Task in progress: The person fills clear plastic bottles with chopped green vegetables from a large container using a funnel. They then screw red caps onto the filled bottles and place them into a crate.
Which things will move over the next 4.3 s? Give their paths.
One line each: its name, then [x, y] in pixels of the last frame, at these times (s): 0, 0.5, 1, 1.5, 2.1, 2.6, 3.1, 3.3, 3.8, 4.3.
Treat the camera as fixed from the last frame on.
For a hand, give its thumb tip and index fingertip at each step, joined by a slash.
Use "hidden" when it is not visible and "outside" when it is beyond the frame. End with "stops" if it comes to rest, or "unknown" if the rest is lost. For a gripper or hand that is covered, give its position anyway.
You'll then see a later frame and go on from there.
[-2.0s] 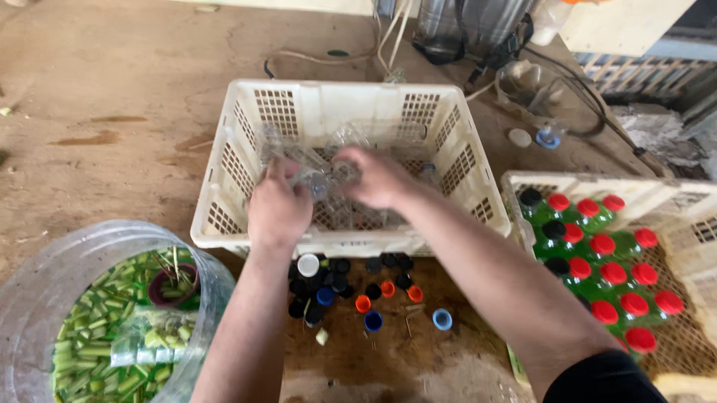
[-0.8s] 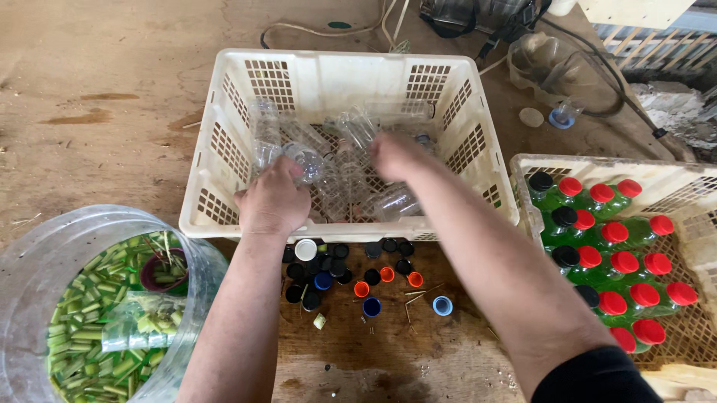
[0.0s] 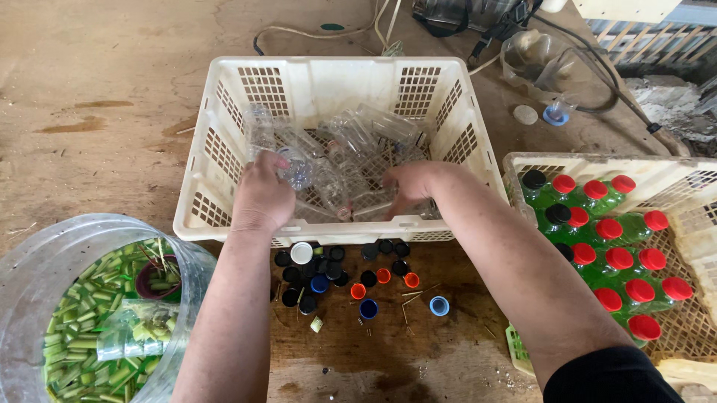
clear round plastic bottle: hidden hidden hidden hidden hidden [388, 161] [341, 162] [338, 146] [340, 124] [325, 127]
clear square plastic bottle: [375, 204] [379, 172] [376, 174] [368, 163] hidden hidden hidden hidden [388, 176] [375, 174]
clear ribbed bottle with blue cap: [294, 169] [291, 167] [298, 172] [300, 164] [304, 164] [308, 163] hidden hidden hidden hidden
left hand: [273, 187]/[281, 164] [284, 191]/[283, 169] [309, 207]/[273, 157] [299, 190]/[263, 141] [328, 204]/[324, 159] [325, 219]/[326, 195] [326, 157]/[320, 153] [320, 135]/[311, 135] [332, 164]/[314, 126] [323, 168]/[299, 125]
right hand: [385, 230]/[385, 185] [383, 149]/[399, 165] [374, 155]/[395, 138] [370, 171]/[390, 147] [362, 190]/[379, 188] [373, 227]/[372, 209] [370, 141]/[374, 147] [371, 143]/[369, 138] [408, 104]/[391, 112] [405, 195]/[392, 163]

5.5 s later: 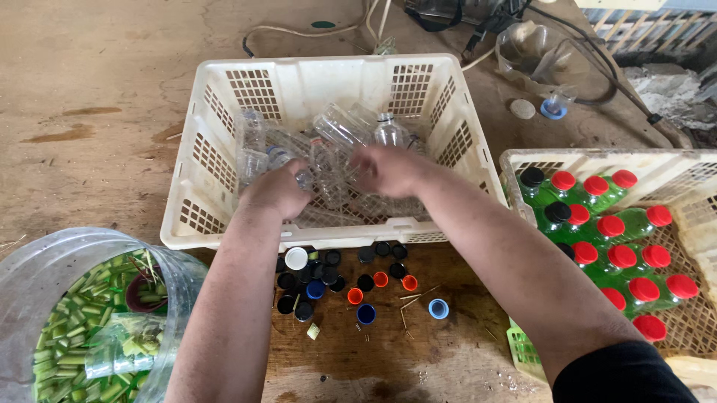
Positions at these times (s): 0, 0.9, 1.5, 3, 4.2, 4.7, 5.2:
clear bottle with black neck ring: hidden hidden hidden hidden [261, 119] [53, 312] outside
clear square plastic bottle: hidden [366, 200] [355, 181] [357, 208] stops
clear ribbed bottle with blue cap: [289, 166] [285, 151] stops
left hand: [309, 199]/[307, 161] [284, 212]/[279, 212] [284, 223]/[279, 201] [281, 208]/[270, 174] [289, 135]/[235, 98] [96, 331]/[6, 302] outside
right hand: [356, 184]/[351, 168] [380, 233]/[369, 198] [363, 200]/[372, 177] [390, 191]/[419, 146] [372, 141]/[385, 143] [371, 120]/[376, 119] [281, 197]/[290, 195]

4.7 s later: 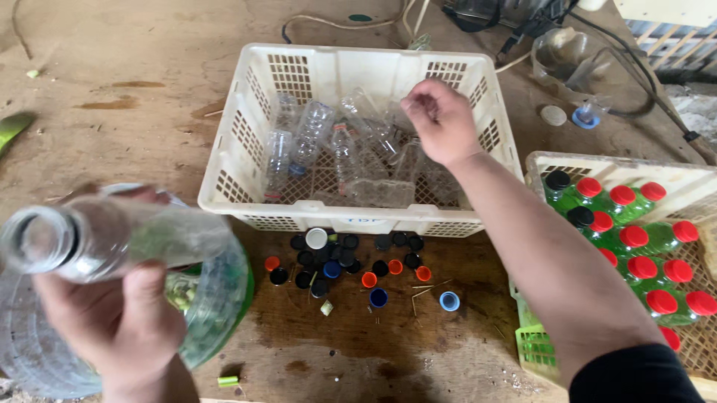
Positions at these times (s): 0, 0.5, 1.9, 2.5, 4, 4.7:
maroon plastic funnel: [184, 248] [184, 248] [146, 256] outside [106, 210] [23, 235]
clear bottle with black neck ring: [118, 237] [36, 298] [27, 268] [54, 275] [28, 271] [67, 281]
left hand: [151, 259]/[81, 223] [57, 316]/[1, 278] [72, 274]/outside [81, 284]/[10, 247] [62, 283]/outside [84, 294]/[42, 239]
right hand: [405, 105]/[410, 104] [314, 167]/[323, 167] [164, 280]/[137, 247] outside [92, 238]/[97, 186] [47, 237]/outside

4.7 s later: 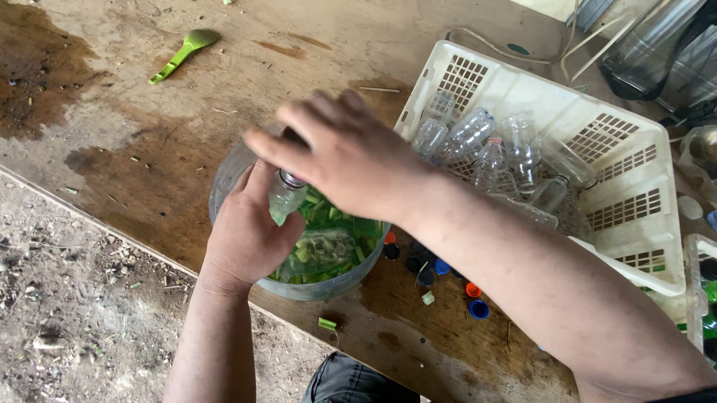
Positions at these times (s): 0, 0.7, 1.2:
maroon plastic funnel: [295, 148] [251, 145] [260, 152]
clear bottle with black neck ring: [287, 196] [250, 196] [258, 200]
clear cut-bottle scoop: [319, 251] [301, 254] [321, 246]
left hand: [292, 212]/[286, 155] [267, 207]/[235, 135] [275, 208]/[246, 143]
right hand: [295, 155]/[244, 134] [322, 279]/[311, 236] [351, 256]/[317, 222]

